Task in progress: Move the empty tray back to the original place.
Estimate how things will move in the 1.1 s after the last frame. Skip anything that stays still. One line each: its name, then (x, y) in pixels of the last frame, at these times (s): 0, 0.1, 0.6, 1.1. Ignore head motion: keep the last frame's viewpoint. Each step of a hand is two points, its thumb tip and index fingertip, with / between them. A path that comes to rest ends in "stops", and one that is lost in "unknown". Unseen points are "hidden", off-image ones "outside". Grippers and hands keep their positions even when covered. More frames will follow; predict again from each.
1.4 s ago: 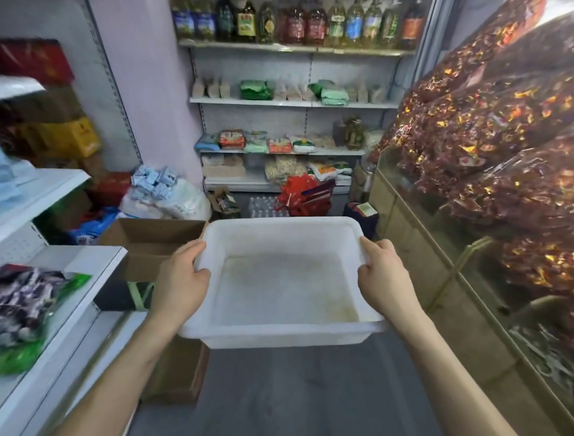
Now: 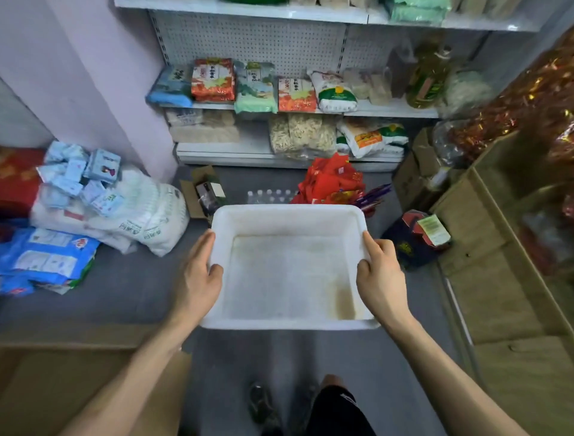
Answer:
white plastic tray: (289, 267) (288, 252) (286, 226) (278, 231)
left hand: (211, 265)/(212, 233) (216, 255)/(220, 224) (236, 237)/(239, 216) (252, 238)/(248, 224)
right hand: (367, 259)/(366, 228) (357, 245)/(355, 220) (329, 225)/(325, 207) (304, 232)/(307, 221)

